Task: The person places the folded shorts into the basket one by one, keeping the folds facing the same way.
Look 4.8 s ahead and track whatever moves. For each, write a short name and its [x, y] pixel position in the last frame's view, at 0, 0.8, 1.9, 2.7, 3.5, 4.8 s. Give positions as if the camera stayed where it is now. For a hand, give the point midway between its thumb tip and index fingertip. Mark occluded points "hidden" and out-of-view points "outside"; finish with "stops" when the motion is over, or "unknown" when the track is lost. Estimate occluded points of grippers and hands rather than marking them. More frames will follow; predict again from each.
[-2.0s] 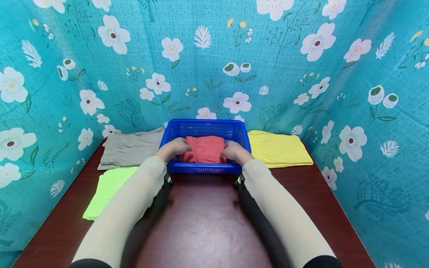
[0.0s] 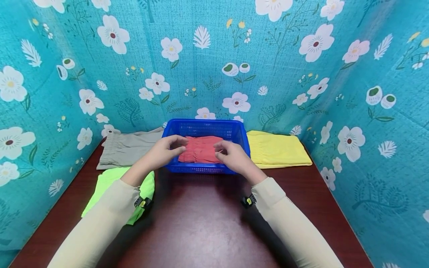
neon green folded shorts: [113, 184] [113, 184] [113, 184] [113, 184] [113, 184] [135, 193]
left hand: [190, 145] [170, 156] [160, 175] [143, 182] [128, 185] [126, 193]
right hand: [217, 150] [201, 158] [176, 172] [162, 181] [154, 189] [139, 203]

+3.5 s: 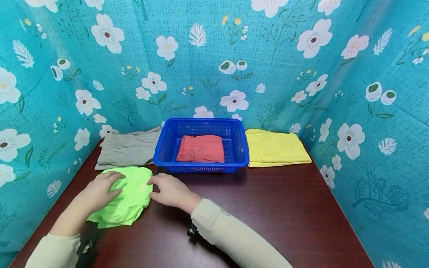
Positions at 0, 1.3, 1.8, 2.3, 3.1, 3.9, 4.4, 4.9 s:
neon green folded shorts: [124, 197] [123, 197] [122, 196] [126, 198] [137, 200] [149, 202] [156, 202] [162, 202]
left hand: [126, 185] [124, 194] [124, 194] [129, 196] [141, 198] [153, 199] [159, 199] [164, 199]
right hand: [151, 189] [136, 203] [131, 205] [137, 207] [149, 209] [161, 211] [168, 211] [174, 212]

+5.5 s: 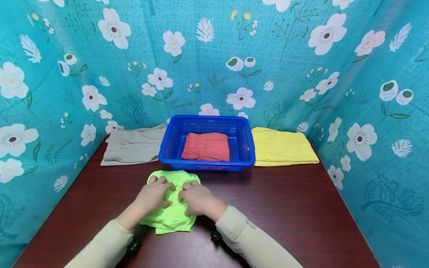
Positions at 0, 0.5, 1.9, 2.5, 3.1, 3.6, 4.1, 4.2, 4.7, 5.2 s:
neon green folded shorts: [173, 201] [178, 201] [192, 201] [201, 202] stops
left hand: [176, 197] [181, 198] [195, 198] [203, 197] [208, 198] [208, 199] [207, 198] [206, 197] [200, 191] [196, 188]
right hand: [186, 210] [191, 210] [205, 210] [214, 210] [219, 210] [221, 210] [220, 209] [220, 209] [219, 201] [227, 191]

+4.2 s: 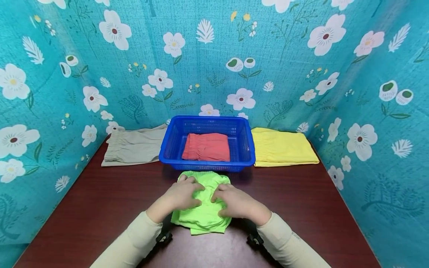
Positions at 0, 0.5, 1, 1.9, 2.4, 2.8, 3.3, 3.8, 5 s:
left hand: [206, 197] [200, 191] [196, 188] [188, 186] [194, 184] [193, 183] [195, 186] [196, 182] [195, 187]
right hand: [220, 209] [220, 201] [227, 191] [231, 197] [231, 195] [228, 193] [224, 190] stops

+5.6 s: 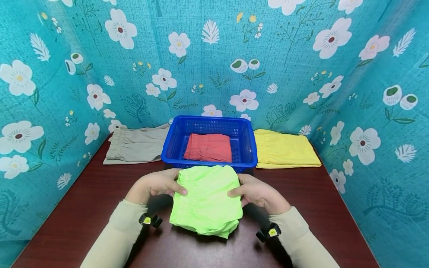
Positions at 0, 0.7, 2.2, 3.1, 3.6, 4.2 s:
neon green folded shorts: [207, 200] [207, 198] [211, 178] [211, 160] [211, 150] [212, 141]
left hand: [195, 185] [196, 184] [196, 160] [197, 144] [198, 135] [201, 127]
right hand: [228, 189] [229, 185] [238, 168] [238, 151] [237, 143] [238, 134]

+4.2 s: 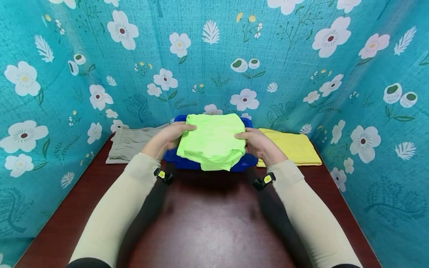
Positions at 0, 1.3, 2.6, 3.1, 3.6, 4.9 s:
neon green folded shorts: [212, 140] [208, 130] [208, 137] [209, 139] [209, 140] [210, 143]
left hand: [201, 126] [197, 117] [197, 126] [194, 128] [194, 130] [195, 132]
right hand: [238, 133] [231, 125] [231, 134] [233, 137] [232, 139] [231, 143]

